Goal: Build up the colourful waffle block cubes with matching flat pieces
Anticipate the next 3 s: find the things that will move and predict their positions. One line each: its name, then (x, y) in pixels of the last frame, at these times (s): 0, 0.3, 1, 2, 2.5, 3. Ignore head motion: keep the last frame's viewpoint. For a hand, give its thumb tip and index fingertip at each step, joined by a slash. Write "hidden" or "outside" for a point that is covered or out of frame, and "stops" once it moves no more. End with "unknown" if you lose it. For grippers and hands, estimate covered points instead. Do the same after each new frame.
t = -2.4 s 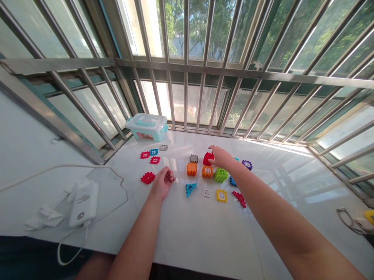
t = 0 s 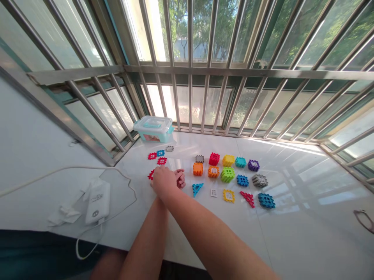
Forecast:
red flat waffle piece: (153, 174) (171, 167) (184, 175) (214, 156) stops
right hand: (158, 182)/(161, 175) (169, 176)/(174, 166) (189, 174)/(187, 171) (215, 160)/(216, 154) stops

